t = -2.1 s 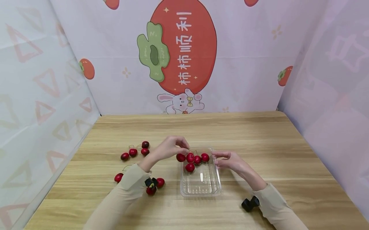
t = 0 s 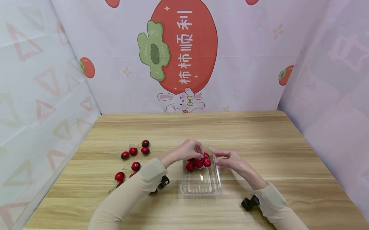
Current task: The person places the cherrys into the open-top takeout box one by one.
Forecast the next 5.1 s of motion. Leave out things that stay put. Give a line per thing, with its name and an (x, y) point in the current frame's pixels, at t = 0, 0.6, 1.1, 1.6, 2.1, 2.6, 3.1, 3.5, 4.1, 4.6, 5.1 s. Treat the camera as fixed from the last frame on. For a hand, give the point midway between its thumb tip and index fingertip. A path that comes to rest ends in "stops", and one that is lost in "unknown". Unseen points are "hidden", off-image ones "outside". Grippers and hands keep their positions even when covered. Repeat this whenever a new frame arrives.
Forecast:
left hand: (203, 157) (202, 157) (202, 156) (196, 154) (188, 154) (180, 155) (170, 158) (163, 162) (155, 167) (149, 173) (147, 176)

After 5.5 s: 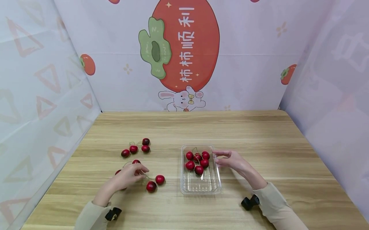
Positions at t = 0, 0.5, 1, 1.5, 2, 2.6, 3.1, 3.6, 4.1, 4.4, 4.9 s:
pair of red cherries: (156, 183) (156, 183) (156, 183) (158, 181) (159, 176) (166, 170) (175, 167) (184, 168) (189, 171) (189, 172) (191, 174)
left hand: (146, 176) (146, 178) (147, 178) (149, 177) (150, 172) (157, 166) (165, 164) (174, 166) (180, 168) (181, 169) (184, 172)

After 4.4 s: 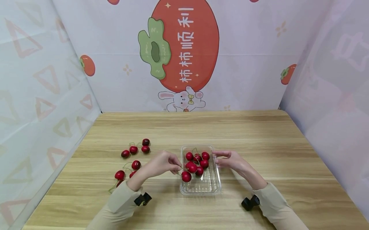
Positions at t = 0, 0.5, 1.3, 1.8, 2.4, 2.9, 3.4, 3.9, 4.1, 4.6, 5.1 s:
left hand: (181, 170) (184, 172) (186, 176) (186, 174) (187, 174) (183, 168) (178, 164) (169, 160) (166, 159) (158, 159) (148, 159)

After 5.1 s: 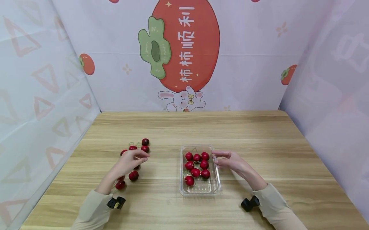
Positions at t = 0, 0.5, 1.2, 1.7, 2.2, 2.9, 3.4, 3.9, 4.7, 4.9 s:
left hand: (147, 159) (138, 159) (129, 161) (126, 163) (125, 164) (124, 166) (124, 166) (125, 163) (127, 161) (127, 161)

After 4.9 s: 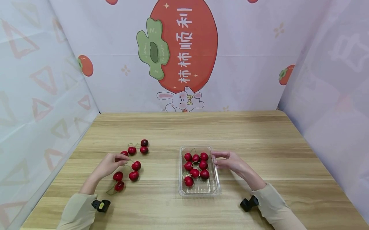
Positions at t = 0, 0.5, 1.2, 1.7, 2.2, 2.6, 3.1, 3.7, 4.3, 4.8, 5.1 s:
pair of red cherries: (135, 171) (137, 169) (143, 167) (149, 165) (155, 163) (160, 162) (167, 162) (175, 163) (184, 165) (189, 169) (192, 173)
left hand: (126, 162) (129, 159) (135, 157) (142, 155) (149, 154) (155, 152) (163, 151) (172, 151) (181, 153) (188, 158) (192, 162)

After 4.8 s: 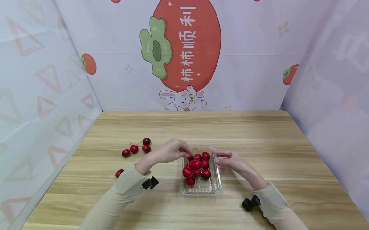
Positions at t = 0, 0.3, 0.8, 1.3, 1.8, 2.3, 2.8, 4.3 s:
pair of red cherries: (191, 168) (194, 173) (195, 179) (196, 183) stops
left hand: (190, 157) (194, 161) (197, 168) (199, 173) (199, 174) (199, 176) (199, 176) (191, 164)

